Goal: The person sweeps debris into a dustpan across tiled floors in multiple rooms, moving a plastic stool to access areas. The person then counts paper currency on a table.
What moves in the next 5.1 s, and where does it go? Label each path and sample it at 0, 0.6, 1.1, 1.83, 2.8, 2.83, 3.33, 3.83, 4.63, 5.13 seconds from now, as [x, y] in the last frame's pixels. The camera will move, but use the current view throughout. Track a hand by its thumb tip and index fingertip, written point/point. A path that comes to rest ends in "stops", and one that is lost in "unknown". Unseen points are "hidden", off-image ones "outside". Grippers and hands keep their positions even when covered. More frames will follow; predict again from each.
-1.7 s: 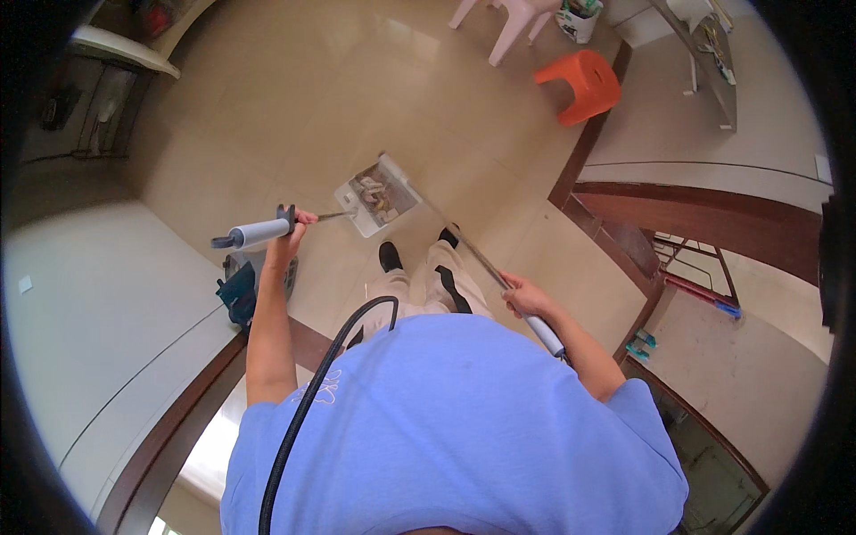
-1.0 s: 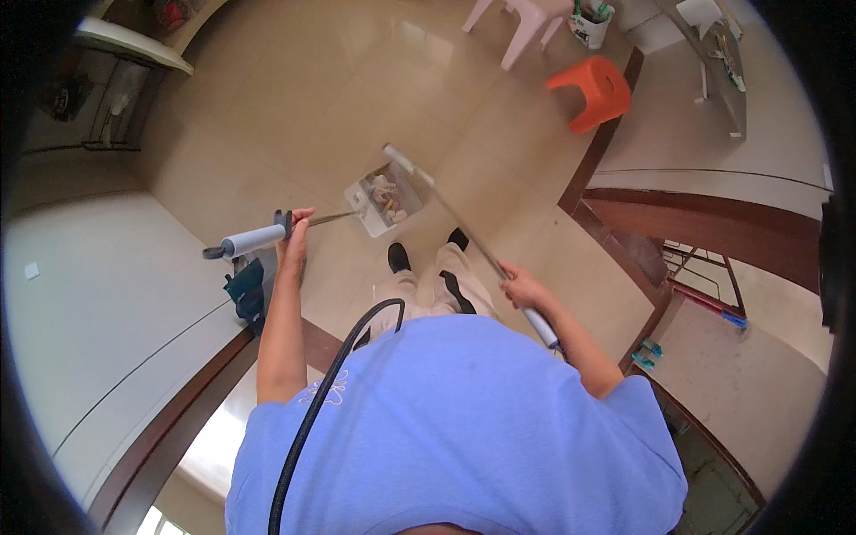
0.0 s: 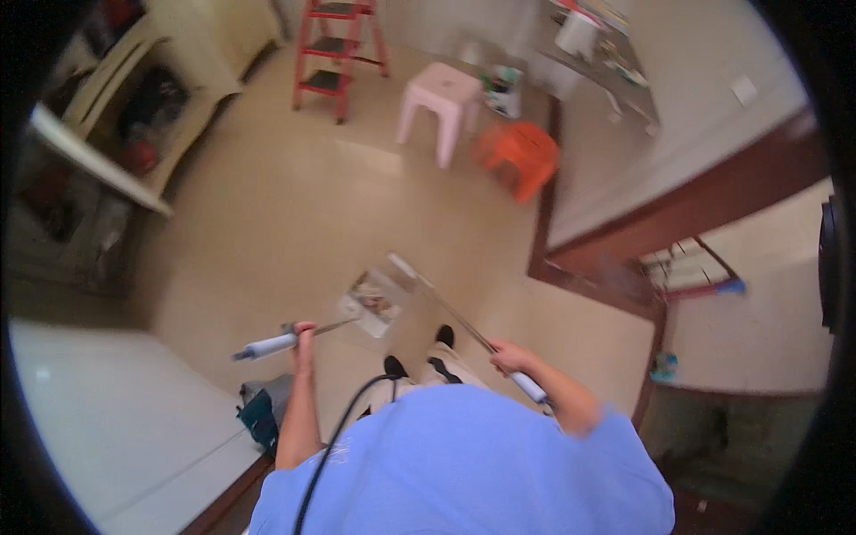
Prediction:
long-handled grey dustpan: [373, 302] [379, 308] [383, 313] [397, 316] [386, 308] [389, 308] [405, 309] [475, 290] [492, 287] [490, 301]
grey broom with metal pole: [461, 321] [433, 308] [348, 303] [359, 309] [388, 300] [399, 303] [533, 375] [594, 369] [608, 305] [565, 248]
left hand: [310, 331]/[312, 328] [349, 306]/[331, 292] [351, 306]/[329, 285] [375, 313]/[360, 298] [351, 302]/[335, 282] [350, 302]/[336, 283] [360, 295]/[350, 276] [459, 257]/[455, 231] [516, 266]/[519, 246] [535, 275]/[539, 248]
right hand: [495, 364]/[485, 349] [464, 319]/[461, 323] [358, 292]/[368, 304] [357, 288]/[376, 305] [421, 339]/[419, 330] [435, 345]/[433, 336] [543, 400]/[544, 397] [592, 395]/[591, 400] [619, 315]/[606, 313] [571, 230]/[559, 242]

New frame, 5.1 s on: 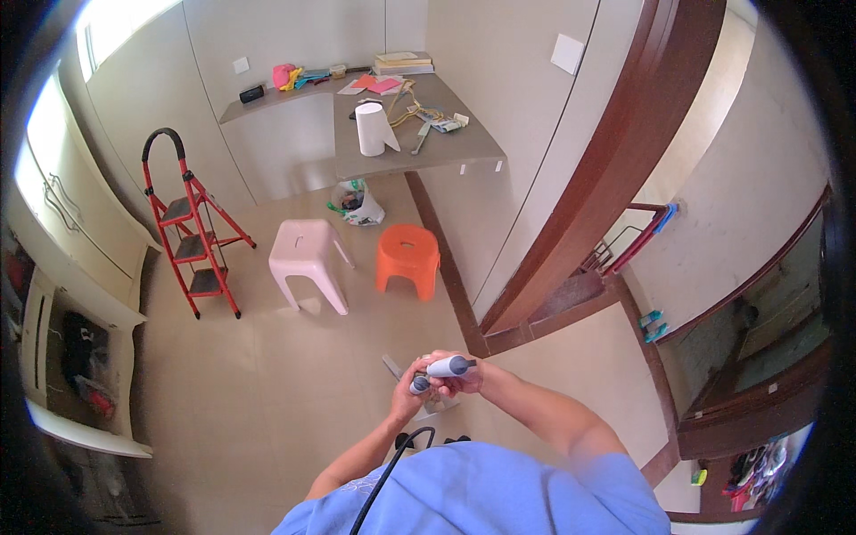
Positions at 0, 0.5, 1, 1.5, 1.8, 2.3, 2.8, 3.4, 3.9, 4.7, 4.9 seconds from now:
long-handled grey dustpan: [433, 403] [434, 406] [431, 407] [436, 390] [451, 376] [471, 361] [469, 359] [463, 362] [463, 362] [472, 359] [480, 355]
grey broom with metal pole: [431, 370] [428, 366] [432, 363] [397, 342] [405, 327] [427, 285] [430, 283] [430, 296] [430, 296] [411, 291] [433, 290]
left hand: [435, 387]/[425, 363] [434, 390]/[428, 372] [428, 384]/[423, 369] [415, 364]/[410, 348] [424, 347]/[418, 331] [451, 314]/[447, 301] [452, 319]/[445, 293] [431, 350]/[422, 324] [452, 390]/[447, 382] [432, 313]/[412, 298] [444, 306]/[432, 288]
right hand: [428, 353]/[422, 370] [430, 345]/[412, 366] [454, 382]/[446, 377] [522, 484]/[527, 482] [524, 495]/[526, 496] [551, 478]/[549, 479] [533, 489]/[534, 490] [516, 485]/[517, 487] [543, 502]/[540, 503] [578, 477]/[575, 480] [576, 431]/[574, 433]

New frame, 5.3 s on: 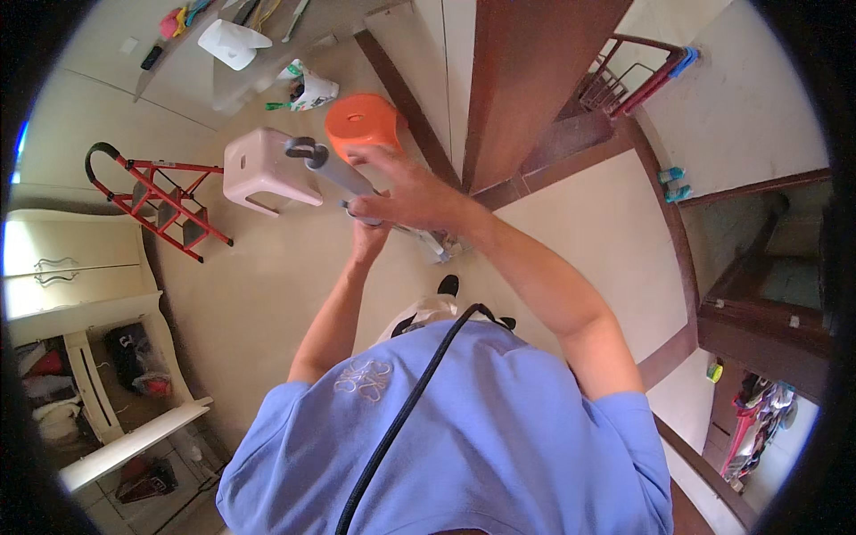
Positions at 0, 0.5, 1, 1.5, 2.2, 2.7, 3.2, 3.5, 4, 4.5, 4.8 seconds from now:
long-handled grey dustpan: [445, 245] [445, 213] [456, 223] [491, 236] [571, 269] [607, 276] [598, 256] [600, 258] [608, 260] [629, 257] [632, 255]
grey broom with metal pole: [364, 189] [326, 218] [421, 210] [490, 215] [667, 272] [709, 283] [708, 251] [732, 281] [680, 358] [690, 365] [715, 292]
left hand: [393, 212]/[384, 195] [407, 231]/[393, 211] [393, 238]/[385, 218] [425, 228]/[421, 207] [562, 247]/[568, 226] [623, 259]/[631, 239] [642, 231]/[646, 214] [651, 223]/[651, 205] [651, 211]/[646, 197] [666, 218]/[659, 205] [668, 217]/[662, 204]
right hand: [363, 205]/[361, 157] [308, 236]/[323, 226] [293, 262]/[310, 252] [368, 299]/[383, 291] [588, 310]/[593, 300] [685, 267]/[684, 266] [659, 274]/[665, 272] [706, 288]/[712, 288] [660, 370]/[658, 367] [669, 390]/[668, 385] [699, 323]/[699, 317]

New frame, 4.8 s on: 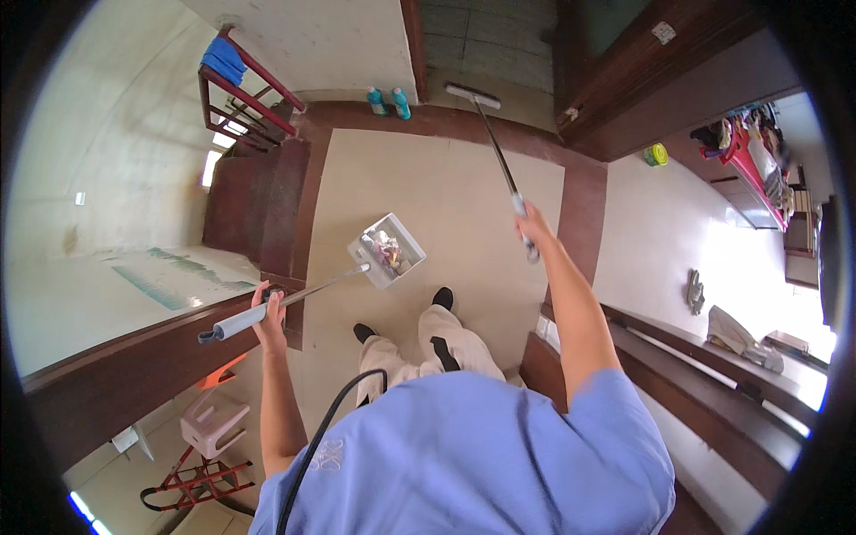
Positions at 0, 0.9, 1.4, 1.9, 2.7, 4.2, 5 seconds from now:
long-handled grey dustpan: [387, 250] [383, 246] [366, 265] [352, 275] [309, 297] [270, 292] [269, 306]
grey broom with metal pole: [503, 163] [493, 253] [474, 291] [447, 299] [400, 298] [282, 220] [291, 226]
left hand: [274, 293]/[267, 283] [280, 282]/[272, 273] [283, 281]/[274, 270] [277, 291]/[269, 281] [255, 323]/[246, 317] [270, 399]/[269, 403] [275, 404]/[277, 410]
right hand: [517, 219]/[517, 208] [527, 323]/[531, 300] [527, 361]/[527, 335] [516, 354]/[510, 329] [484, 349]/[476, 321] [335, 208]/[319, 200] [334, 186]/[320, 192]

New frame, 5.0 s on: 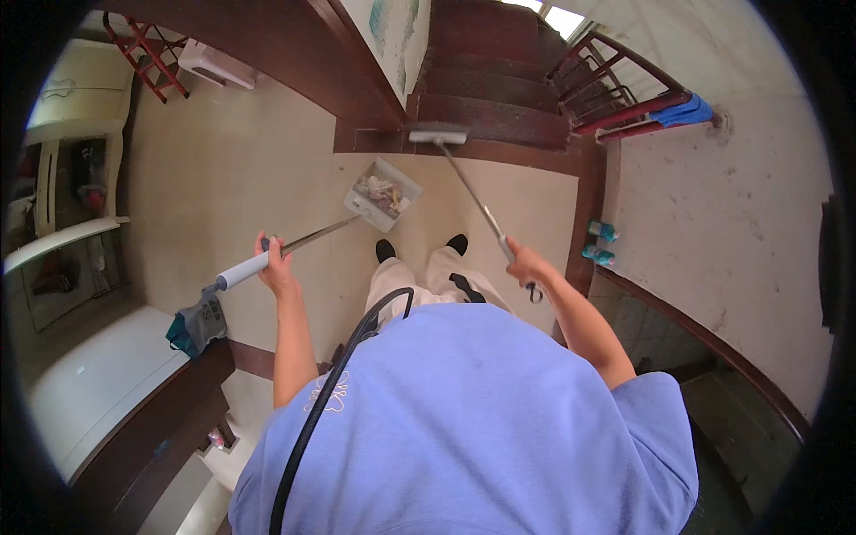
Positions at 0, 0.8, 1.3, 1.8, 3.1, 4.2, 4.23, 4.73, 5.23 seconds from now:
long-handled grey dustpan: [383, 195] [382, 200] [371, 214] [369, 217] [372, 238] [364, 274] [363, 279] [346, 298] [324, 262]
grey broom with metal pole: [476, 201] [427, 165] [516, 205] [471, 239] [505, 231] [492, 267] [491, 269] [427, 303] [302, 253]
left hand: [273, 238]/[265, 231] [268, 261]/[260, 258] [270, 251]/[262, 246] [278, 239]/[270, 230] [282, 291]/[271, 286] [280, 321]/[272, 310] [280, 324]/[272, 314] [284, 339]/[276, 332] [287, 263]/[278, 261]
right hand: [517, 268]/[512, 237] [482, 192]/[471, 177] [573, 264]/[572, 244] [490, 298]/[496, 273] [565, 263]/[557, 245] [532, 329]/[530, 302] [531, 329]/[529, 301] [499, 340]/[490, 319] [345, 265]/[345, 262]

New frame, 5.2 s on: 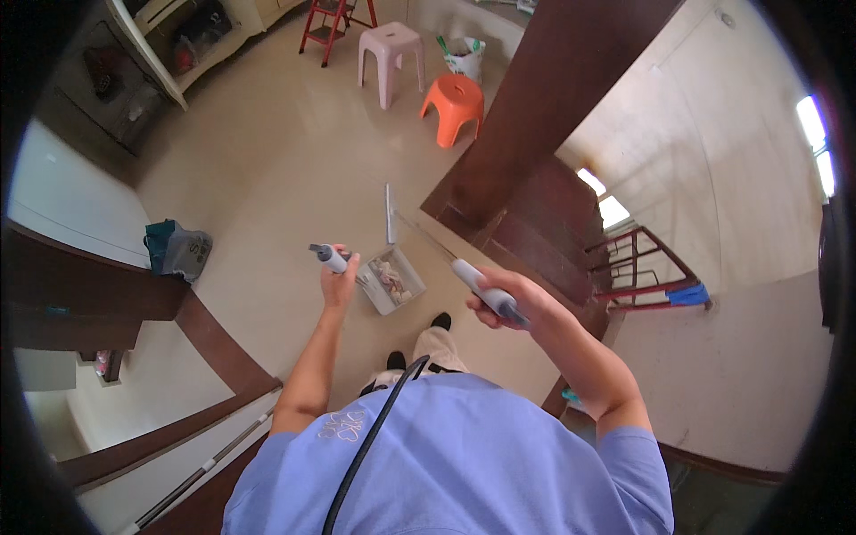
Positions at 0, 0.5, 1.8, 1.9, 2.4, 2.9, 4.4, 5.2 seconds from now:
long-handled grey dustpan: [389, 281] [416, 234] [396, 187] [396, 187] [392, 188] [395, 187] [426, 201] [414, 200]
grey broom with metal pole: [439, 246] [415, 175] [434, 143] [434, 135] [418, 104] [424, 101] [456, 143] [452, 161]
left hand: [356, 257]/[345, 250] [400, 210]/[396, 196] [435, 186]/[439, 164] [431, 184]/[438, 162] [431, 197]/[435, 173] [436, 192]/[437, 175] [453, 182]/[446, 164] [423, 201]/[427, 154]
right hand: [483, 280]/[468, 281] [431, 149]/[428, 172] [455, 169]/[450, 177] [459, 154]/[453, 164] [446, 76]/[426, 116] [442, 93]/[431, 124] [449, 155]/[471, 125] [460, 210]/[484, 201]

